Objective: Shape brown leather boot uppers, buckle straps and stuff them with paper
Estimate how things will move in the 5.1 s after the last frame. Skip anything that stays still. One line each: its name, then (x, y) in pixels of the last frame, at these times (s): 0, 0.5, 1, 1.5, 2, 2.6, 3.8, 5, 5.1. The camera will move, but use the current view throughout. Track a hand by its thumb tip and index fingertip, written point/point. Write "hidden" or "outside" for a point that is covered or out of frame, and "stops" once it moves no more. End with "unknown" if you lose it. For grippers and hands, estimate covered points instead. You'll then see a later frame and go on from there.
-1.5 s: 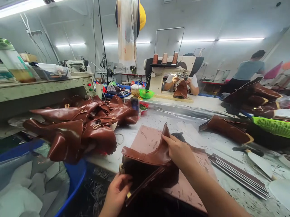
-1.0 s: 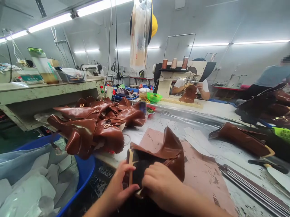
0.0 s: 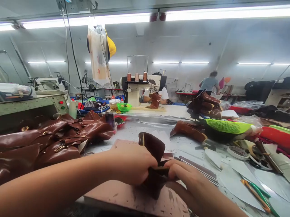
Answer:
brown leather boot upper with black lining: (153, 169) (150, 169) (147, 175) (146, 176) (148, 171) (158, 179) (181, 203) (172, 206) (171, 205)
left hand: (143, 171)/(146, 180) (149, 178)/(144, 175) (145, 178)/(144, 179) (149, 173)/(140, 177) (152, 169)/(156, 169) (156, 183)/(160, 186) (185, 208)/(179, 196) (180, 195)/(169, 184) (180, 195)/(169, 184)
right hand: (170, 180)/(172, 187) (164, 172)/(166, 179) (158, 175)/(157, 174) (157, 191)/(143, 179) (157, 175)/(157, 165) (169, 185)/(179, 179) outside (197, 212)/(199, 198) (193, 209)/(200, 196)

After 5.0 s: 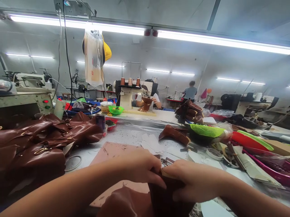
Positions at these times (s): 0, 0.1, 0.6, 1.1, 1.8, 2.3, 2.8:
brown leather boot upper with black lining: (154, 199) (153, 198) (149, 187) (157, 188) (159, 174) (122, 178) (155, 165)
left hand: (162, 189)/(153, 180) (162, 189)/(153, 180) (159, 169)/(158, 163) (162, 163)/(151, 157) (138, 195)/(137, 203) (129, 154)/(123, 156) (123, 133)/(124, 137)
right hand: (174, 202)/(176, 189) (171, 200)/(177, 187) (167, 180)/(176, 178) (171, 178)/(177, 176) unknown

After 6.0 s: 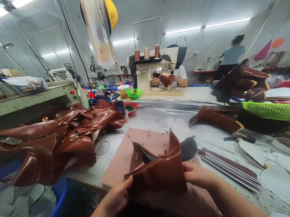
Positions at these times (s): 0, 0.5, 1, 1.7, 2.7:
brown leather boot upper with black lining: (159, 169) (158, 172) (157, 171) (153, 164) (155, 166)
left hand: (133, 176)/(142, 166) (131, 174)/(139, 168) (128, 176)/(138, 166) (129, 166)/(135, 157) (131, 170)/(138, 167)

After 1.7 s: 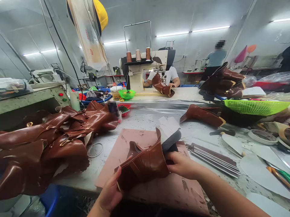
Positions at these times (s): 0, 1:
left hand: (123, 166)/(129, 157) (125, 170)/(132, 167)
right hand: (166, 170)/(163, 174) (166, 176)/(166, 177)

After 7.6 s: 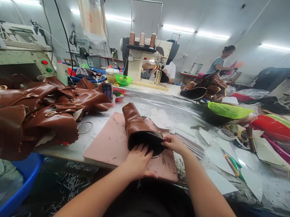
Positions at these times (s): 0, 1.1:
left hand: (156, 178)/(152, 152) (141, 176)/(151, 163)
right hand: (161, 143)/(163, 144) (141, 130)/(141, 128)

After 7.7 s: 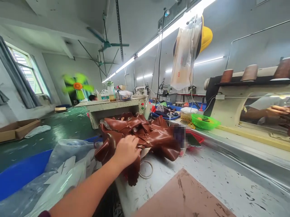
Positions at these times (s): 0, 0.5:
brown leather boot upper with buckle strap: (113, 146) (84, 140)
left hand: (137, 149)/(136, 141) (78, 147)/(85, 140)

